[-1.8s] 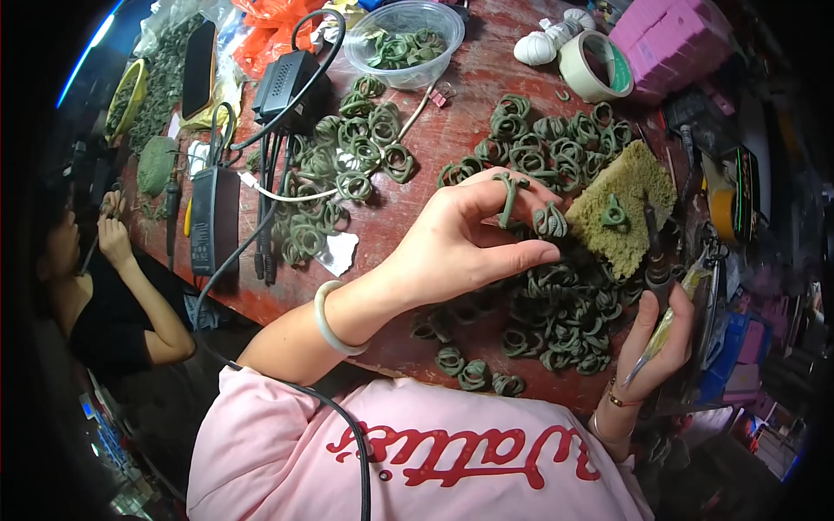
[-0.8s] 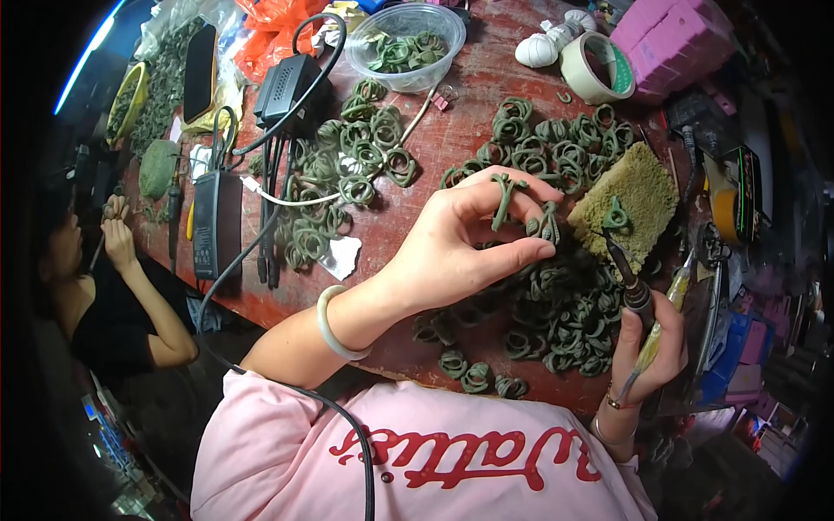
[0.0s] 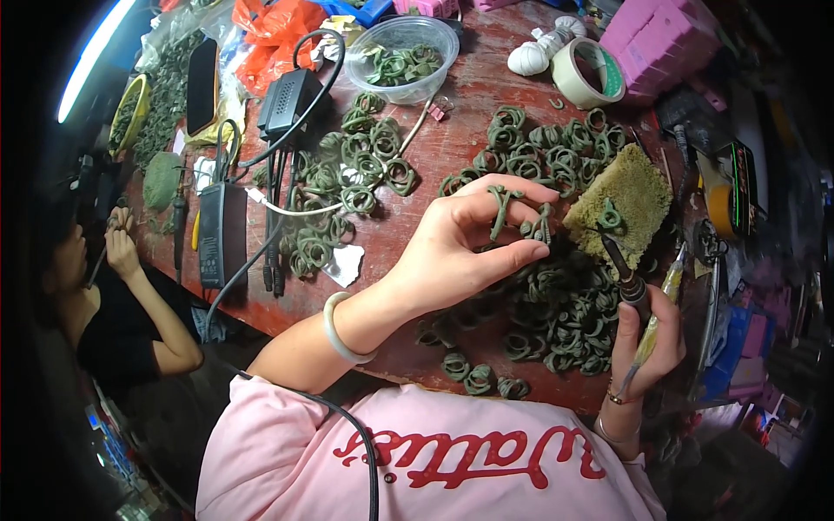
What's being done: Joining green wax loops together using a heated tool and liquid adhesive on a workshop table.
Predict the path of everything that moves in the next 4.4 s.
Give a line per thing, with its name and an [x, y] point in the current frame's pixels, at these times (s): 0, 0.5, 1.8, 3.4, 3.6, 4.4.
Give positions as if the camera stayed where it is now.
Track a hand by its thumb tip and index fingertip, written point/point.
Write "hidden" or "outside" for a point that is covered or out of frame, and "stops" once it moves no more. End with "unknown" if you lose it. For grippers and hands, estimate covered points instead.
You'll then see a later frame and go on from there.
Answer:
soldering iron: [632, 288] [629, 289] [644, 282] [615, 291] [613, 291] [624, 293]
green wax ring: [538, 225] [534, 221] [539, 227] [547, 240] stops
right hand: [619, 299]/[645, 286] [618, 301]/[644, 286] [635, 293]/[657, 284] [602, 305]/[630, 289] stops

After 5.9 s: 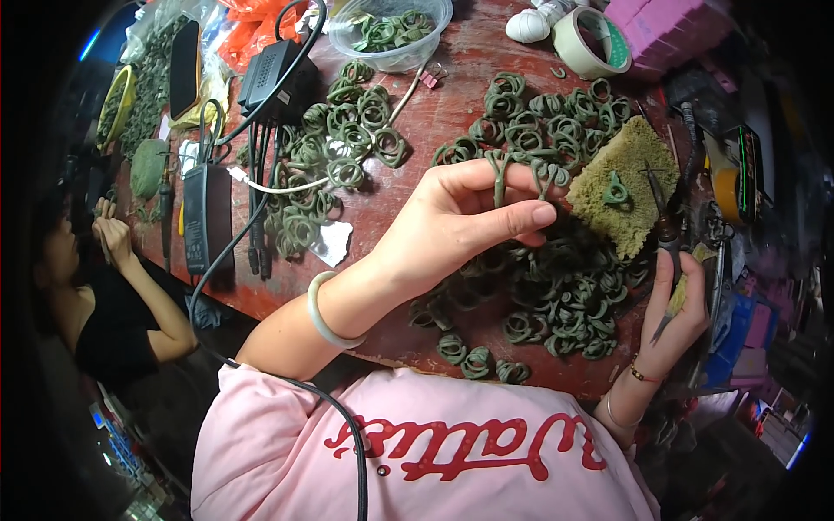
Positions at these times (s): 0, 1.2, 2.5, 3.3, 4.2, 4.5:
soldering iron: [669, 240] [665, 238] [646, 271] [750, 272] [699, 135] [722, 133]
yellow-wrapped double-ended carving tool: [679, 292] [677, 288] [666, 306] [709, 237] [622, 195] [635, 184]
green wax ring with thin band: [499, 177] [490, 154] [503, 167] [512, 174] [525, 202] [516, 188]
green wax ring: [546, 177] [536, 177] [546, 196] [550, 215] [555, 246] [544, 231]
left hand: [534, 215]/[545, 195] [496, 146]/[538, 162] [510, 162]/[548, 178] [527, 193]/[566, 183] [536, 226]/[565, 219] [529, 204]/[568, 203]
right hand: [663, 257]/[678, 256] [661, 258]/[675, 254] [631, 284]/[655, 271] [723, 237]/[700, 207] [621, 182]/[597, 186] [644, 159]/[616, 164]

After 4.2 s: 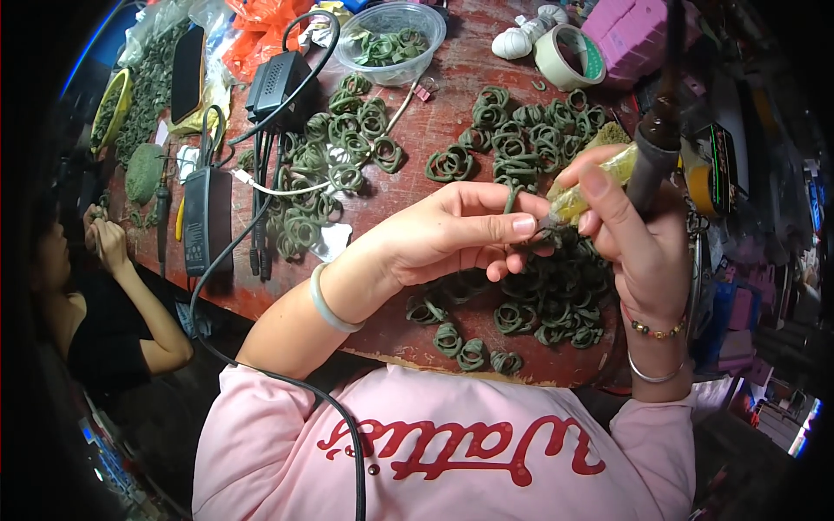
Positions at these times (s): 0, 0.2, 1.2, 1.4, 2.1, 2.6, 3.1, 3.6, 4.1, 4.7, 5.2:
soldering iron: [659, 130] [680, 126] [660, 115] [670, 110] [723, 220] [668, 250] [651, 246] [651, 243] [650, 245] [715, 215] [693, 258]
yellow-wrapped double-ended carving tool: [597, 185] [607, 176] [598, 170] [603, 163] [691, 209] [682, 294] [667, 285] [665, 289] [665, 286] [718, 253] [689, 286]
green wax ring with thin band: [512, 199] [505, 186] [507, 190] [506, 188] [466, 142] [410, 108] [468, 151] [484, 160] [488, 173] [476, 165] [480, 174]
green wax ring: [541, 237] [531, 223] [533, 228] [534, 226] [509, 168] hidden hidden hidden hidden hidden hidden
green wax ring: hidden hidden hidden hidden hidden hidden [509, 174] [524, 186] [528, 184] [526, 196] [523, 198]
left hand: [523, 219]/[548, 214] [517, 198]/[551, 199] [516, 201]/[550, 204] [516, 199]/[551, 204] [487, 156]/[514, 137] [455, 139]/[440, 135] [482, 196]/[467, 178] [513, 205]/[502, 193] [525, 213]/[512, 202] [523, 222]/[504, 197] [515, 222]/[502, 201]
right hand: [594, 174]/[575, 180] [613, 154]/[591, 161] [605, 150]/[581, 158] [616, 140]/[586, 153] [698, 204]/[686, 187] [664, 266]/[680, 258] [653, 261]/[669, 252] [651, 261]/[667, 252] [653, 261]/[668, 253] [705, 237]/[717, 228] [688, 275]/[701, 265]

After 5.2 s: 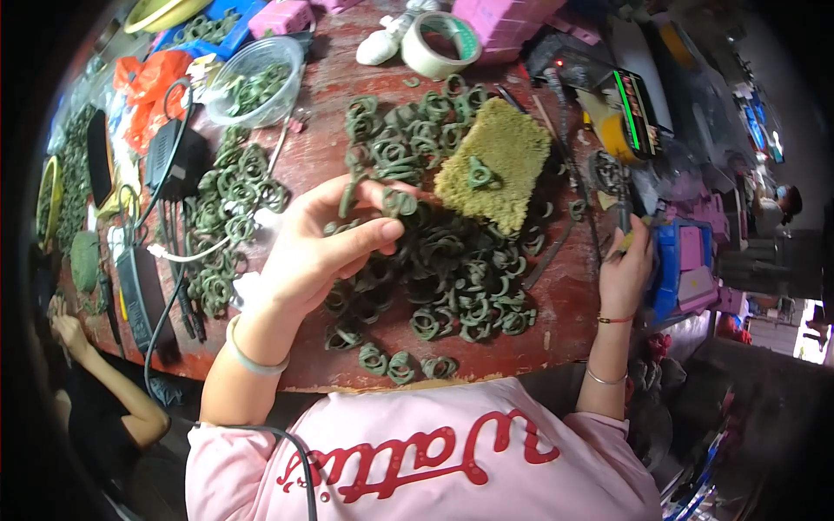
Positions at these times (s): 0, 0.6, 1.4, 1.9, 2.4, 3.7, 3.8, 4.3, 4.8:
soldering iron: [624, 211] hidden hidden hidden hidden hidden hidden hidden [763, 81]
yellow-wrapped double-ended carving tool: [627, 240] [604, 193] hidden hidden hidden [514, 276] [511, 277] [527, 237] hidden
green wax ring with thin band: [351, 193] [361, 192] [344, 212] hidden hidden [377, 227] [379, 224] [376, 225] [356, 218]
green wax ring: [400, 204] [408, 200] [388, 220] hidden hidden [423, 236] [425, 235] [422, 234] [405, 225]
left hand: [396, 231]/[381, 213] [402, 223]/[398, 204] [393, 229]/[388, 211] [433, 19]/[440, 2] [380, 146]/[381, 136] [413, 258]/[410, 237] [414, 258]/[411, 235] [413, 254]/[407, 229] [400, 247]/[389, 228]
right hand: [623, 229]/[635, 215] [639, 219]/[593, 149] unknown

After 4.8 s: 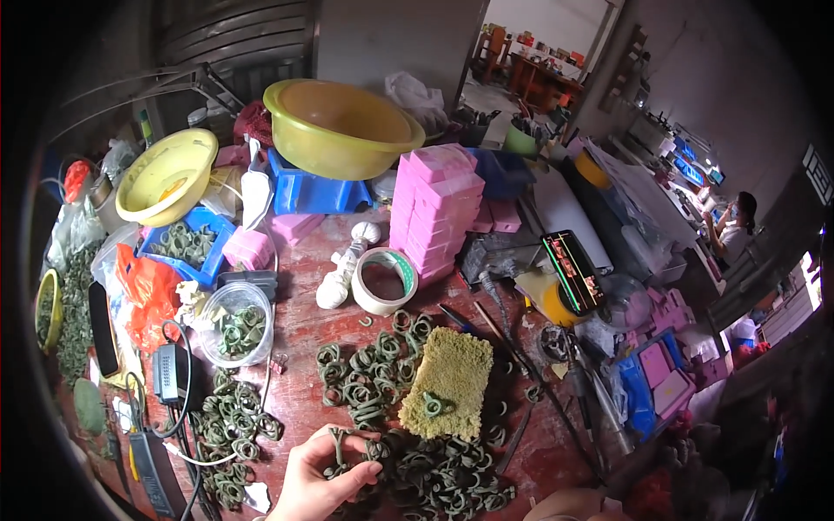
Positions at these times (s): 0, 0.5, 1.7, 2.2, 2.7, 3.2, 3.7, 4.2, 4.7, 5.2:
yellow-wrapped double-ended carving tool: hidden hidden [474, 478] [485, 485] [481, 473] [450, 494] [448, 495] [425, 512] stops
green wax ring with thin band: [338, 448] [333, 443] [359, 453] [359, 451] [356, 450] [360, 455] [357, 454] stops
green wax ring: [378, 449] [371, 445] [404, 469] [407, 466] [396, 457] stops
left hand: [377, 466]/[365, 453] [367, 461]/[355, 452] [395, 482]/[394, 474] [393, 477]/[392, 471] [390, 471]/[387, 461] stops
right hand: [718, 485]/[616, 478] [613, 431]/[527, 414] [418, 493]/[405, 470] [433, 498]/[411, 477] [427, 475]/[427, 460] [406, 485]/[399, 467] [406, 485]/[401, 472] [408, 502]/[396, 490] stops

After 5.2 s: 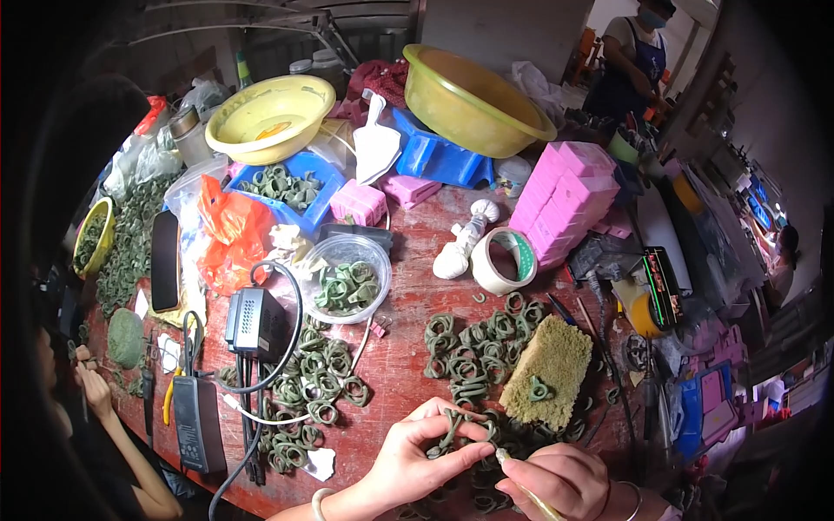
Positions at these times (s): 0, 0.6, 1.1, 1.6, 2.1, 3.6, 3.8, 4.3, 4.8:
yellow-wrapped double-ended carving tool: [532, 494] [567, 486] [571, 469] [573, 464] [600, 446] [584, 439] [587, 443] [567, 472] [558, 464]
green wax ring with thin band: [452, 429] [448, 423] [446, 425] [444, 427] [443, 424] [447, 423] [447, 423] [446, 414] [433, 420]
green wax ring: [495, 434] [491, 433] [493, 436] [492, 435] [492, 431] [489, 439] [489, 442] [487, 436] [478, 435]
left hand: [485, 454]/[481, 438] [477, 445]/[486, 433] [479, 448]/[486, 432] [482, 450]/[485, 434] [480, 446]/[486, 432] [479, 453]/[477, 446] [479, 450]/[474, 446] [479, 446]/[488, 417] [468, 446]/[469, 422]
right hand: [507, 481]/[512, 467] [530, 484]/[542, 466] [525, 468]/[528, 452] [534, 451]/[528, 439] [556, 443]/[558, 427] [541, 444]/[537, 428] [550, 447]/[548, 428] [514, 458]/[521, 446] [507, 452]/[511, 446]

